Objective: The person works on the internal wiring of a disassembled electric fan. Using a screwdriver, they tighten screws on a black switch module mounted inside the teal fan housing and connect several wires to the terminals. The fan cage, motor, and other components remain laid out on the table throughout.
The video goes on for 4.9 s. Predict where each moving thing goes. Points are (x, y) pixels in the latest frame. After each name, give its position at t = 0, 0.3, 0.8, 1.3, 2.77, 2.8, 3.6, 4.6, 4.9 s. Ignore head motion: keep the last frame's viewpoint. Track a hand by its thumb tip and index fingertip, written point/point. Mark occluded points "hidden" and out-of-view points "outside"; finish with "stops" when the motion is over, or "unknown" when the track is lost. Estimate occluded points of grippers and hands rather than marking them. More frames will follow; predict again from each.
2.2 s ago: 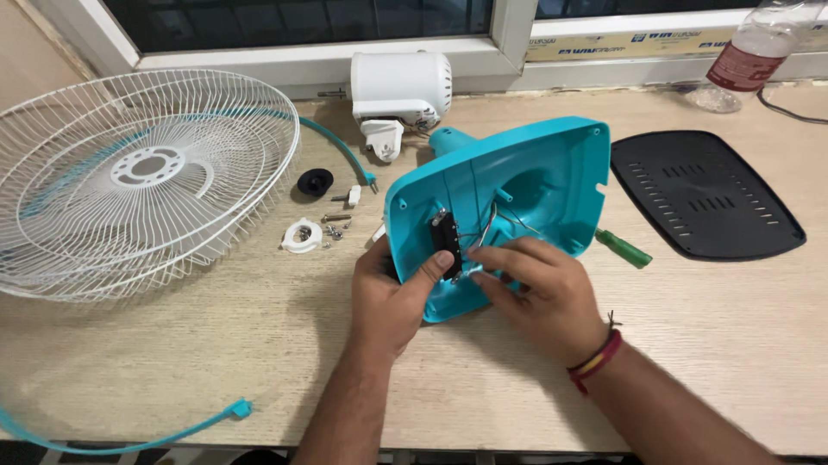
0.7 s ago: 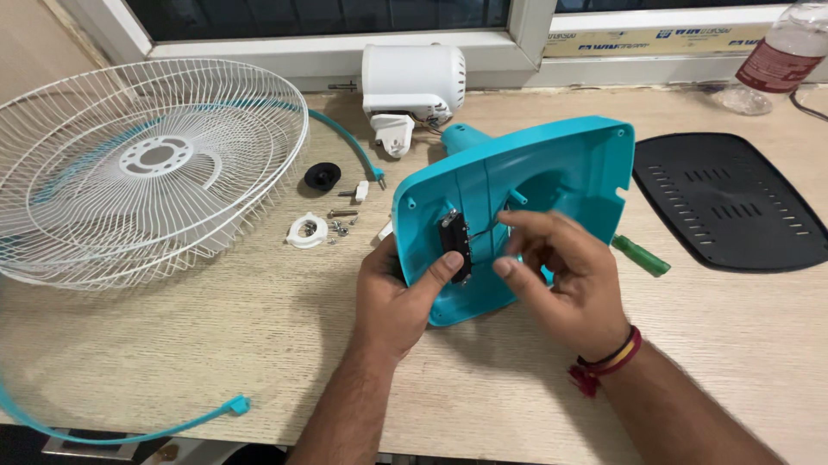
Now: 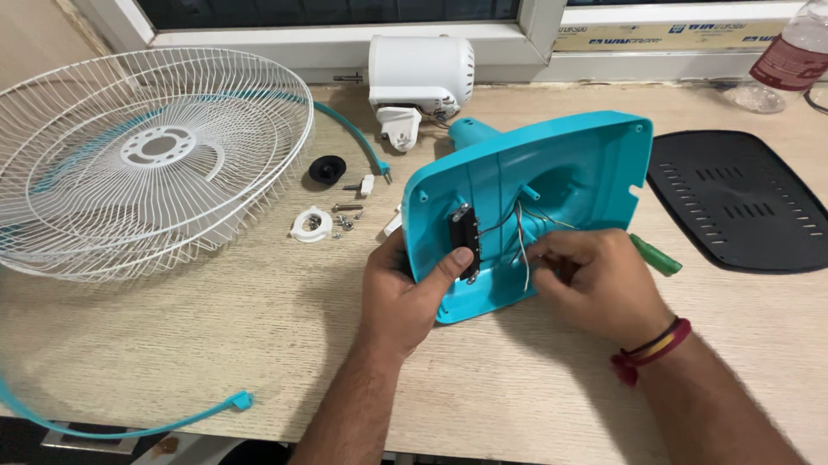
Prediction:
right hand: (546, 268)/(530, 258) (519, 274)/(500, 237) (530, 270)/(506, 253) (533, 245)/(515, 240) (497, 264)/(492, 254) (497, 264)/(491, 254) (498, 267)/(527, 238) stops

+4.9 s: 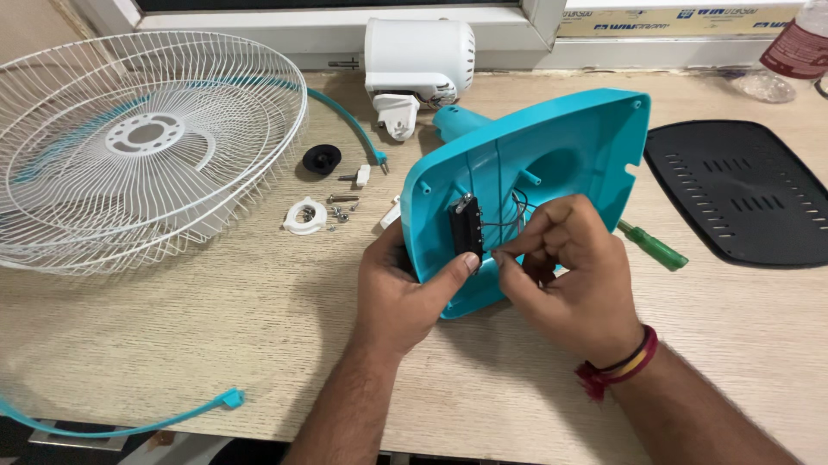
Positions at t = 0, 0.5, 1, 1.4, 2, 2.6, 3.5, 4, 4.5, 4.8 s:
right hand: (501, 261)/(533, 234) (507, 254)/(533, 230) (499, 257)/(528, 239) (498, 255)/(528, 238) (497, 254)/(527, 238) (488, 252)/(506, 242) (486, 247)/(474, 234) (484, 260)/(479, 243) (485, 253)/(479, 246) (487, 249)/(478, 241)

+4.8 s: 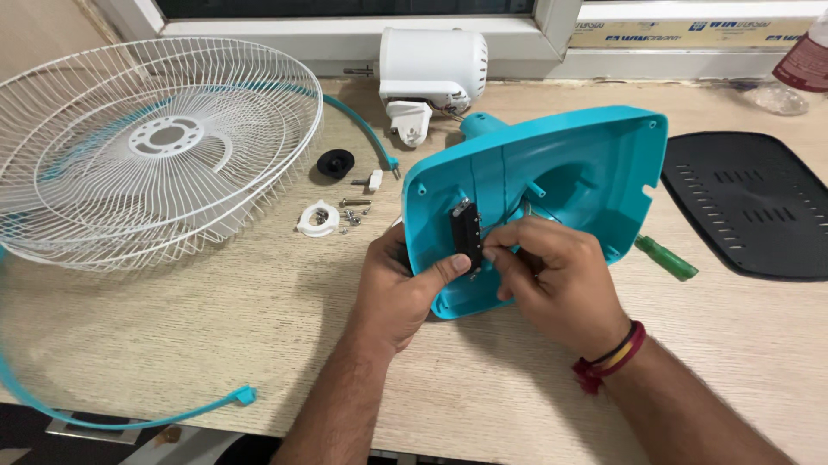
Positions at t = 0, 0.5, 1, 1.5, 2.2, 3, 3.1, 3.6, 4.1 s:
teal plastic fan base: (532, 207) (530, 204) (532, 181) (550, 177) (550, 177) (550, 177) (550, 177) (540, 184) (543, 182)
white cylindrical capacitor with leads: hidden (394, 218) (394, 218) (402, 219) (409, 184) (532, 249) (534, 245) (541, 239) (560, 232)
bundle of thin fan wires: (525, 212) (529, 211) (530, 192) (543, 193) stops
left hand: (466, 259)/(457, 236) (465, 256)/(457, 233) (484, 242)/(457, 232) (402, 235)/(390, 202) (419, 216)/(398, 201) (526, 286)/(538, 272) (526, 282)/(532, 261) (471, 242)/(436, 209) (487, 154)/(444, 99)
right hand: (496, 257)/(488, 248) (583, 211)/(587, 203) (612, 214)/(623, 221) (616, 222)/(618, 227) (629, 223)/(617, 238) (571, 242)/(588, 211) (575, 235)/(594, 206) (594, 226)/(587, 205) (617, 220)/(611, 215)

